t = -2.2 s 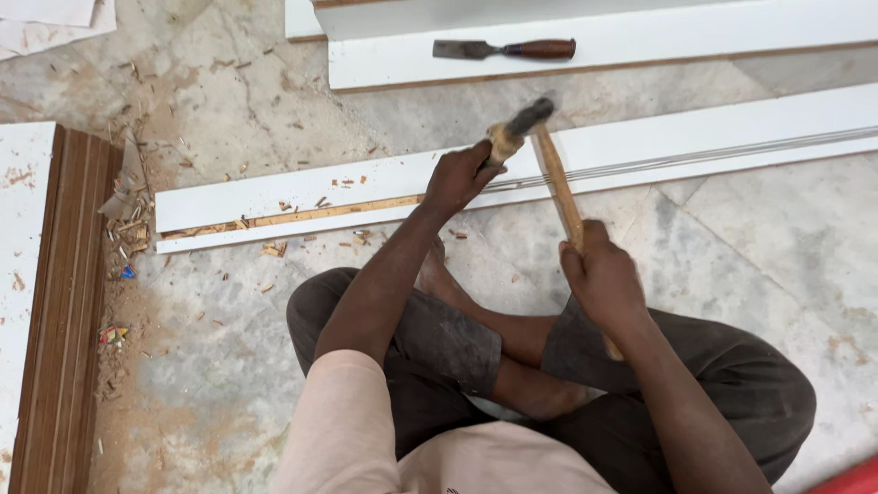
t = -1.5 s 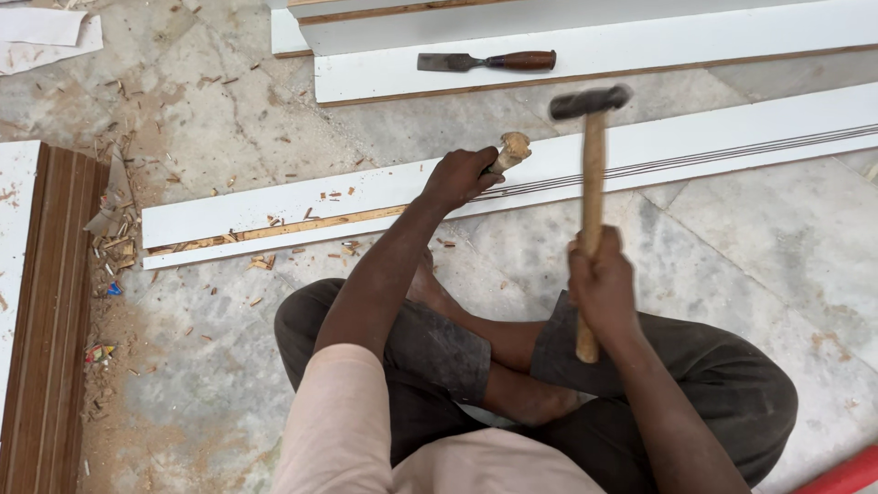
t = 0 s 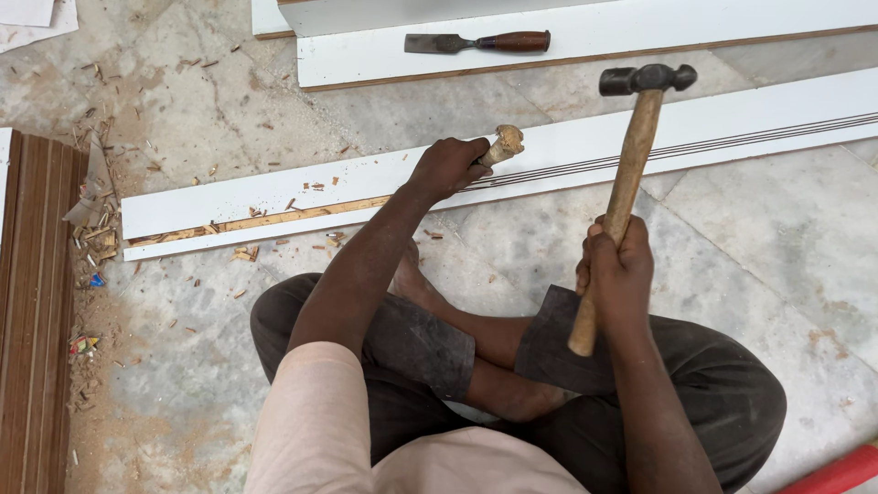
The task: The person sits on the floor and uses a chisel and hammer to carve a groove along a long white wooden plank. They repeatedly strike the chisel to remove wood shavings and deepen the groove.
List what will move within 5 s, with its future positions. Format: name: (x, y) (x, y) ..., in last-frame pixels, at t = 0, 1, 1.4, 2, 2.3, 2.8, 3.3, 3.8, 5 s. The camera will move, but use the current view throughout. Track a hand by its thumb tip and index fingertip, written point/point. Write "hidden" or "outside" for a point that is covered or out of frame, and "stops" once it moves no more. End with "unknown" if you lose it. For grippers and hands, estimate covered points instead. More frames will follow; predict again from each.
ball-peen hammer with wooden handle: (626, 185) (587, 211) (573, 213) (588, 213) (574, 220) (585, 214) (567, 220) (562, 221) (618, 206)
right hand: (596, 228)/(596, 230) (568, 244)/(568, 244) (552, 251)/(556, 251) (563, 246)/(566, 247) (554, 251)/(556, 250) (567, 248)/(567, 247) (550, 257)/(553, 257) (546, 252)/(547, 255) (575, 255)/(581, 250)

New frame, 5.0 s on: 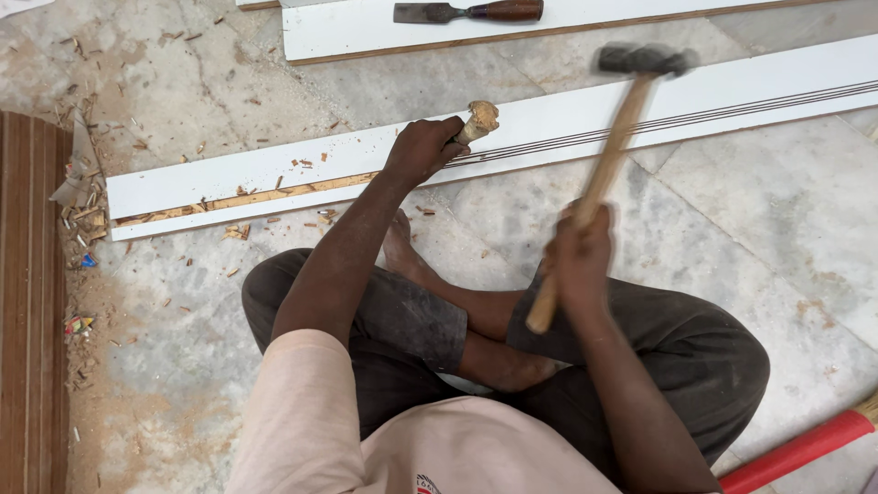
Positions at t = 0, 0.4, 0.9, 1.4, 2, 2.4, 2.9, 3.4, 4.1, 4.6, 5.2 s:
ball-peen hammer with wooden handle: (605, 167) (554, 190) (587, 173) (617, 164) (576, 175) (601, 167) (547, 200) (550, 192) (536, 195) (536, 204) (548, 198)
chisel with pale, frayed wooden handle: (462, 136) (467, 139) (451, 133) (473, 139) (476, 138) (458, 141) (470, 139) (461, 142) (457, 141) (431, 145) (440, 158)
left hand: (469, 149)/(456, 140) (468, 153)/(458, 142) (462, 144)/(446, 134) (479, 152)/(466, 139) (477, 153)/(469, 141) (463, 154)/(451, 143) (476, 151)/(465, 141) (463, 154)/(453, 143) (462, 154)/(452, 140) (433, 155)/(425, 144) (435, 171)/(429, 159)
right hand: (563, 219)/(569, 214) (530, 226)/(534, 221) (564, 215)/(562, 211) (586, 205)/(587, 205) (551, 215)/(554, 216) (574, 207)/(575, 204) (535, 232)/(535, 232) (538, 223)/(537, 226) (525, 230)/(526, 229) (523, 231)/(524, 233) (534, 229)/(533, 226)

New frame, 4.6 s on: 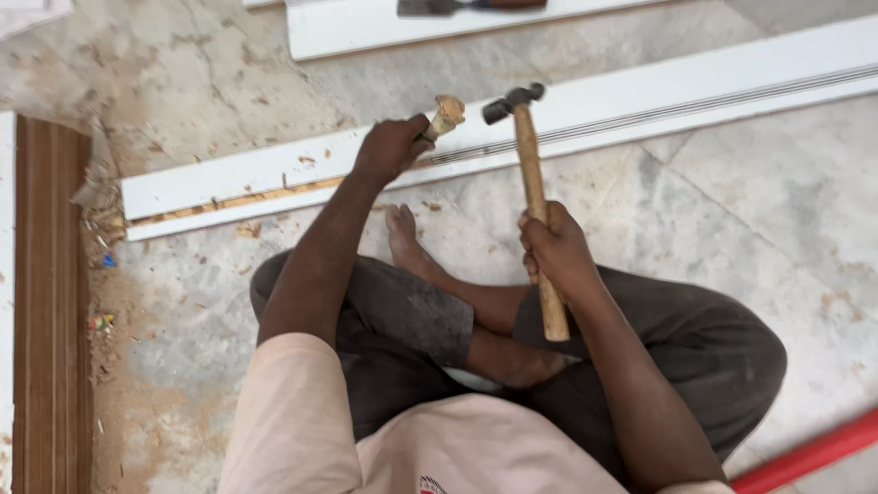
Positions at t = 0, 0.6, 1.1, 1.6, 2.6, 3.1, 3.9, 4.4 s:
ball-peen hammer with wooden handle: (535, 192) (548, 185) (566, 188) (567, 186) (554, 189) (550, 193) (549, 193) (572, 126)
chisel with pale, frayed wooden handle: (429, 134) (439, 147) (355, 159) (443, 115) (446, 123) (449, 120) (459, 117) (462, 113)
left hand: (432, 145)/(424, 134) (435, 160)/(429, 149) (356, 160)/(349, 154) (453, 125)/(444, 111) (456, 129)/(447, 116) (458, 125)/(448, 115) (467, 124)/(457, 110) (470, 124)/(461, 111)
right hand: (522, 220)/(523, 222) (534, 217)/(533, 214) (549, 214)/(549, 216) (549, 213)/(549, 215) (536, 215)/(540, 219) (535, 221)/(538, 222) (534, 221)/(538, 222) (551, 188)/(559, 182)

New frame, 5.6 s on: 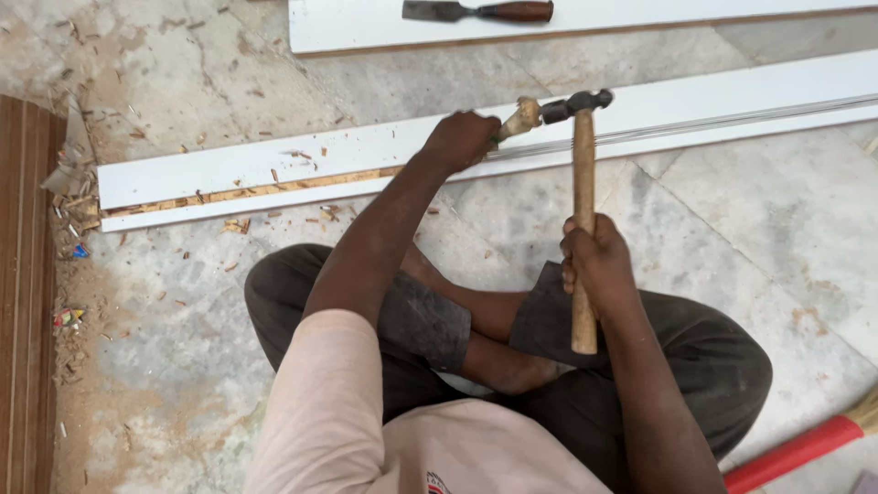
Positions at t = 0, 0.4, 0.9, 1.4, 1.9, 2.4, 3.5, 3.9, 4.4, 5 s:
ball-peen hammer with wooden handle: (584, 202) (590, 204) (573, 205) (568, 203) (570, 204) (578, 204) (569, 204) (655, 150) (607, 164) (603, 199)
chisel with pale, frayed wooden handle: (502, 132) (483, 114) (470, 121) (470, 129) (464, 124) (423, 119) (485, 128) (490, 131) (489, 136) (498, 120)
left hand: (489, 140)/(487, 134) (487, 128)/(478, 119) (477, 132)/(467, 122) (474, 139)/(464, 130) (474, 126)/(468, 120) (421, 133)/(415, 122) (489, 138)/(478, 129) (494, 141)/(483, 132) (491, 147)/(483, 135) (494, 138)/(490, 123)
right hand: (567, 226)/(568, 228) (572, 234)/(572, 234) (558, 236)/(558, 237) (551, 237)/(554, 239) (554, 236)/(556, 238) (561, 236)/(562, 237) (552, 236)/(553, 238) (620, 222)/(624, 210) (591, 220)/(598, 212) (583, 230)/(584, 229)

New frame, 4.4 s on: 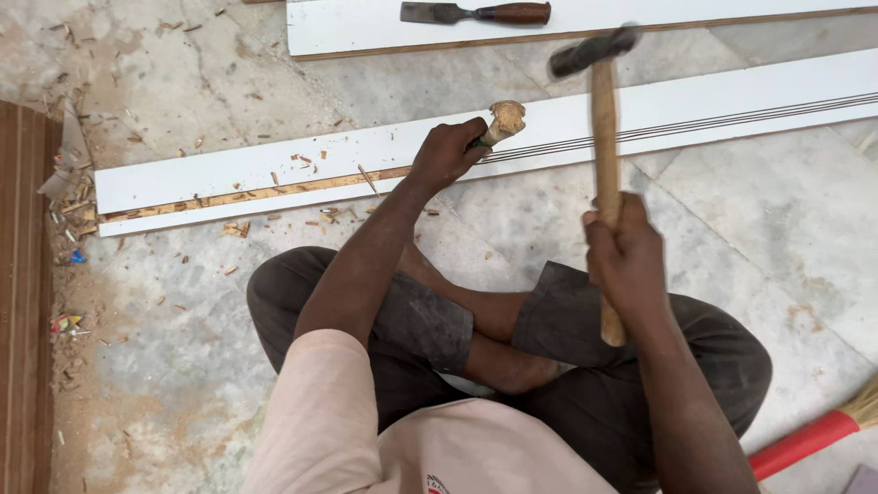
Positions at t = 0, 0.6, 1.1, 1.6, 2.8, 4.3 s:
ball-peen hammer with wooden handle: (606, 165) (603, 200) (575, 201) (653, 175) (599, 165) (654, 176)
chisel with pale, frayed wooden handle: (487, 137) (496, 122) (495, 138) (504, 116) (502, 116) (482, 113)
left hand: (489, 148)/(481, 136) (493, 139)/(488, 124) (483, 151)/(483, 141) (506, 129)/(497, 118) (508, 128)/(494, 119) (490, 126)/(476, 108)
right hand: (590, 221)/(597, 213) (583, 231)/(583, 229) (558, 227)/(561, 231) (621, 208)/(619, 209) (588, 209)/(601, 207) (626, 209)/(623, 214)

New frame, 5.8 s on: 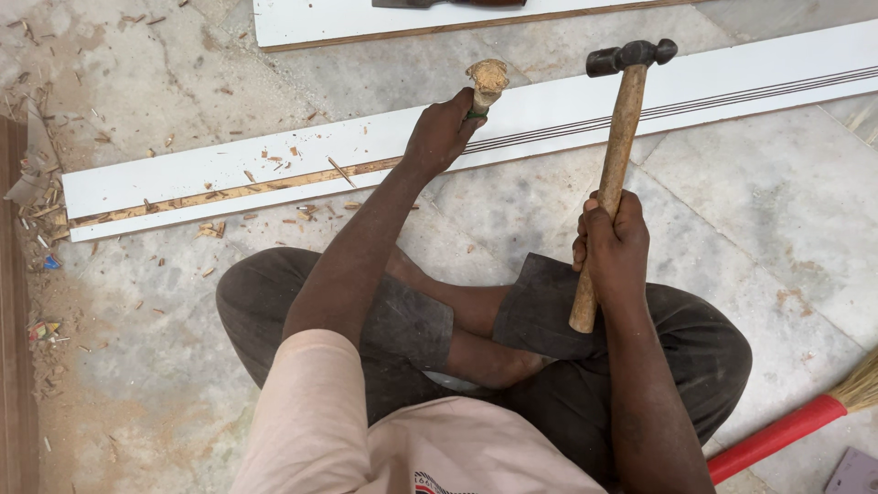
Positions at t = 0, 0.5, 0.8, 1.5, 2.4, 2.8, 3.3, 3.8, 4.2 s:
ball-peen hammer with wooden handle: (615, 165) (557, 168) (806, 119) (562, 177) (595, 189) (623, 188) (587, 179) (585, 179) (596, 155)
chisel with pale, frayed wooden handle: (479, 108) (481, 117) (483, 114) (481, 114) (521, 133) (453, 143) (474, 95) (478, 116) (481, 127)
left hand: (483, 118)/(474, 109) (484, 126)/(476, 114) (486, 124)/(478, 110) (484, 125)/(476, 111) (499, 137)/(507, 132) (449, 140)/(447, 141) (479, 110)/(476, 99) (482, 125)/(478, 115) (483, 136)/(479, 119)
right hand: (590, 199)/(588, 204) (548, 205)/(563, 202) (729, 175)/(740, 165) (549, 216)/(560, 217) (576, 210)/(577, 216) (600, 205)/(600, 211) (570, 206)/(569, 209) (565, 207)/(566, 211) (573, 222)/(586, 209)

